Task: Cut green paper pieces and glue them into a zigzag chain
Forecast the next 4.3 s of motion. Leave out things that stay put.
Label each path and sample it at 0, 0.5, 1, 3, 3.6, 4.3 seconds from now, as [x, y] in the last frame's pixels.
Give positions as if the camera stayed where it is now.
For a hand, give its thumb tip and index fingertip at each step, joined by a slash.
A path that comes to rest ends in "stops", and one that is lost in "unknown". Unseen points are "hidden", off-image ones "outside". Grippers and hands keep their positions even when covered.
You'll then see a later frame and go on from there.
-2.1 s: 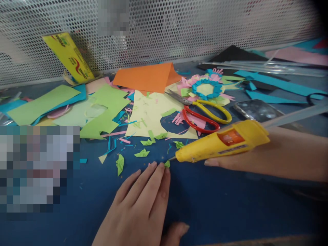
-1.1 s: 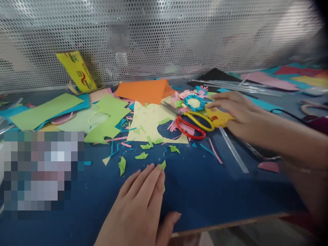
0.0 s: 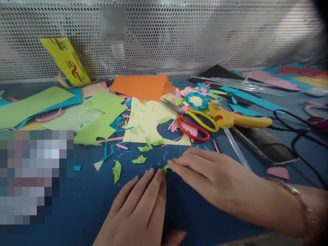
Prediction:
folded green paper piece: [169, 165] [167, 166] [167, 167] [177, 168] [172, 170] [174, 170]
left hand: [171, 223]/[167, 183] [169, 223]/[168, 184] [169, 221]/[167, 183] [190, 220]/[177, 172] [175, 219]/[169, 170] [184, 236]/[171, 179]
right hand: [185, 169]/[173, 166] [181, 175]/[169, 169] [186, 175]/[168, 171] [207, 164]/[204, 170] [193, 179]/[177, 172] [190, 176]/[170, 176]

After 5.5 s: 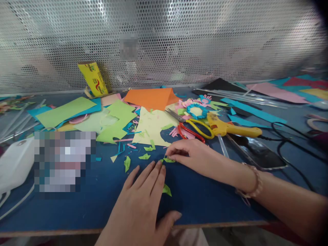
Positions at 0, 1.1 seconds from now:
right hand: [171, 155]/[167, 158] [176, 161]/[163, 162]

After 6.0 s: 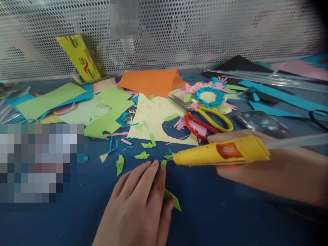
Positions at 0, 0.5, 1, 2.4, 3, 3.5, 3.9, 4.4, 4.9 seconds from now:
folded green paper piece: [163, 163] [164, 163] [164, 165] [159, 165] [158, 172] [157, 173] [158, 173] [160, 167] [160, 164]
left hand: [165, 198]/[167, 168] [165, 196]/[168, 166] [165, 197]/[169, 171] [162, 200]/[163, 180] [165, 199]/[154, 175] [163, 199]/[154, 171] [162, 194]/[159, 165] [162, 194]/[163, 168] [162, 196]/[163, 169]

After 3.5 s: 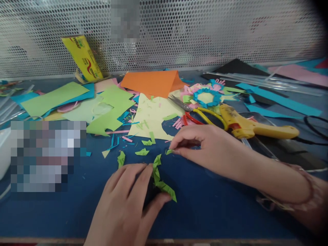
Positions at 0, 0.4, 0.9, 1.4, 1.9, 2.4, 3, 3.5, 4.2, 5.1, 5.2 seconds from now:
folded green paper piece: [156, 168] [157, 168] [159, 162] [160, 160] [162, 167] [158, 177] [157, 164] [169, 143] [150, 166] stops
folded green paper piece: [170, 152] [168, 155] [166, 152] [166, 149] [174, 161] stops
left hand: [162, 191]/[154, 166] [160, 187]/[158, 161] [161, 187]/[162, 164] [160, 189]/[162, 165] [158, 185]/[159, 170] [155, 183]/[156, 173] [154, 182]/[152, 160] [153, 181]/[149, 156] [149, 169]/[152, 167] [141, 171]/[146, 166] [141, 170]/[145, 165]
right hand: [177, 148]/[171, 151] [173, 151]/[169, 152] [174, 148]/[168, 150] [174, 145]/[166, 147] [178, 151]/[164, 149] [166, 173]/[165, 175] [164, 162]/[161, 160] [170, 145]/[168, 149] [168, 171]/[157, 169] [173, 167]/[155, 166] [173, 166]/[155, 167]

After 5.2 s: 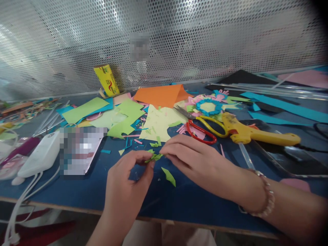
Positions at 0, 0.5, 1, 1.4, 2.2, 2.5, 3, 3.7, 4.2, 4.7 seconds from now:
folded green paper piece: [154, 158] [151, 156] [168, 153] [167, 158] [164, 167] [164, 167] [162, 164] [163, 166] [163, 165] [162, 168]
left hand: [149, 162]/[152, 158] [148, 160]/[152, 151] [148, 174]/[155, 175] [153, 188]/[166, 177] [157, 186]/[166, 183] [157, 187]/[167, 183] [157, 185]/[166, 183] [158, 186]/[167, 184] [155, 188]/[167, 180] [148, 178]/[160, 165]
right hand: [173, 158]/[159, 158] [169, 144]/[165, 142] [168, 147]/[170, 147] [165, 151]/[167, 153] [164, 158]/[161, 162] [163, 159]/[161, 165] [163, 157]/[156, 158] [180, 172]/[163, 174] [177, 159]/[158, 164] unknown

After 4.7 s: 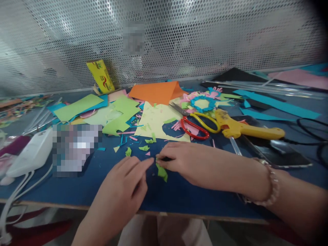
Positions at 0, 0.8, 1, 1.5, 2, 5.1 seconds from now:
yellow hot glue gun: [234, 127] [234, 127] [234, 127] [234, 127] [234, 127] [209, 143]
folded green paper piece: [156, 163] [154, 169] [159, 158] stops
folded green paper piece: [168, 167] [173, 162] stops
left hand: [142, 173]/[154, 160] [151, 160]/[155, 153] [156, 174]/[164, 164] [156, 176]/[163, 164] [157, 177]/[162, 162] [157, 180]/[162, 161]

